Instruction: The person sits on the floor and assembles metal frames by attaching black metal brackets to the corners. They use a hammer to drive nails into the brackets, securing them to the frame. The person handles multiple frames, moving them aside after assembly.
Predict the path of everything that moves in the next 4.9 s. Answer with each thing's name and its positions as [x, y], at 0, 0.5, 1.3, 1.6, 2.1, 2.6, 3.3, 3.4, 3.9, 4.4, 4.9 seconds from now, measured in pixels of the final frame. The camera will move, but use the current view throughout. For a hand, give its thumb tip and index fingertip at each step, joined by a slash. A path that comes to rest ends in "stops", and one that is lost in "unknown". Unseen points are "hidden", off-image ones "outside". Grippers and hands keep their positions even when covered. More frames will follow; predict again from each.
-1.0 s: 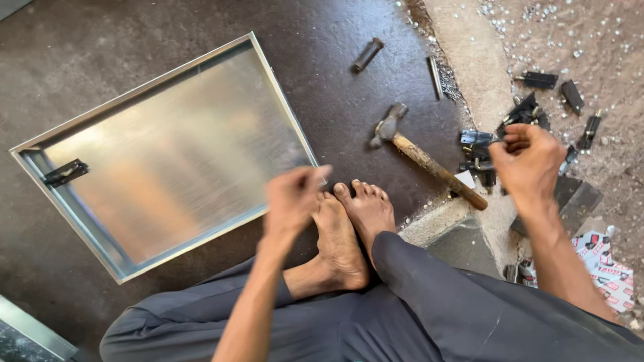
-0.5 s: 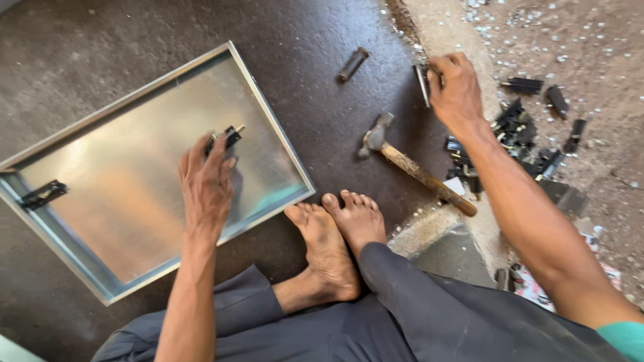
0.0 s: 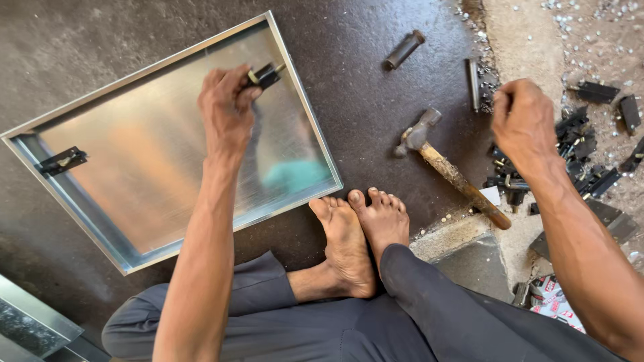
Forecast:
black latch bracket with brass bolt: [262, 77] [259, 43] [266, 37] [267, 52] [266, 60] [273, 55] stops
wooden-handled hammer: [449, 171] [449, 171] [449, 171] [461, 161] [369, 77] [471, 168] [428, 154] [422, 153] [588, 81] [438, 144] [421, 141]
thick dark cylindrical punch: [404, 49] [404, 49] [404, 49] [404, 49] [404, 49] [404, 49] [404, 49] [404, 49] [404, 49] [404, 49] [284, 17]
thin steel punch: [473, 84] [473, 84] [473, 84] [473, 84] [473, 84] [473, 84] [317, 32] [274, 17] [256, 35] [378, 257] [378, 257]
left hand: [252, 85]/[249, 67] [274, 68]/[260, 50] [283, 59]/[274, 43] [293, 61]/[276, 52] [283, 58]/[275, 62] [412, 79]/[439, 64] [295, 6]/outside [288, 7]/outside [296, 18]/outside [387, 54]/[366, 32] [298, 17]/outside
right hand: [499, 94]/[503, 96] [321, 41]/[311, 28] [376, 121]/[392, 92] [460, 187]/[479, 175] [377, 125]/[388, 129] [473, 212]/[470, 222] [447, 194]/[455, 209] [439, 189]/[449, 204] [478, 110]/[466, 120] [455, 176]/[463, 195] [444, 170]/[448, 193]

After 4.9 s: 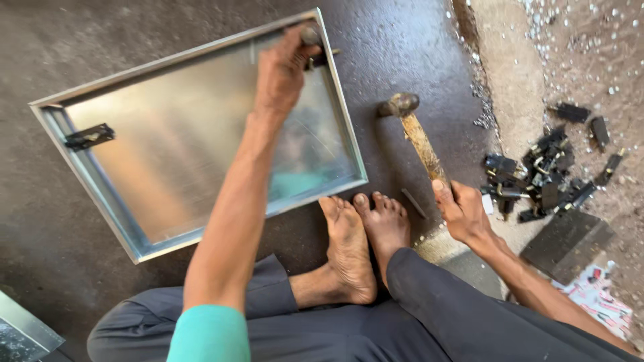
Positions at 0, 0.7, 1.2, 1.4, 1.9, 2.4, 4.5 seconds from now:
shiny rectangular metal frame panel: [204, 134] [204, 134] [204, 134] [204, 134] [211, 147] [205, 161] hidden
black latch bracket with brass bolt: [316, 60] [316, 60] [316, 60] [327, 73] [307, 68] hidden hidden
wooden-handled hammer: [425, 149] [486, 72] [448, 180] [462, 199] [462, 199] [462, 199] [352, 117]
thick dark cylindrical punch: [310, 38] [314, 41] [348, 76] [434, 136] stops
thin steel punch: [415, 203] [415, 203] [415, 203] [415, 203] [483, 130] [475, 123] [475, 123]
left hand: [317, 42]/[315, 21] [313, 45]/[314, 22] [324, 72]/[332, 60] [314, 75]/[309, 68] [281, 223]/[272, 216] [241, 185]/[229, 203] unknown
right hand: [439, 183]/[443, 205] [482, 102]/[467, 125] [449, 200]/[461, 207] [466, 174]/[468, 172] [465, 105]/[464, 103] [337, 120]/[346, 109] [387, 162]/[394, 177]

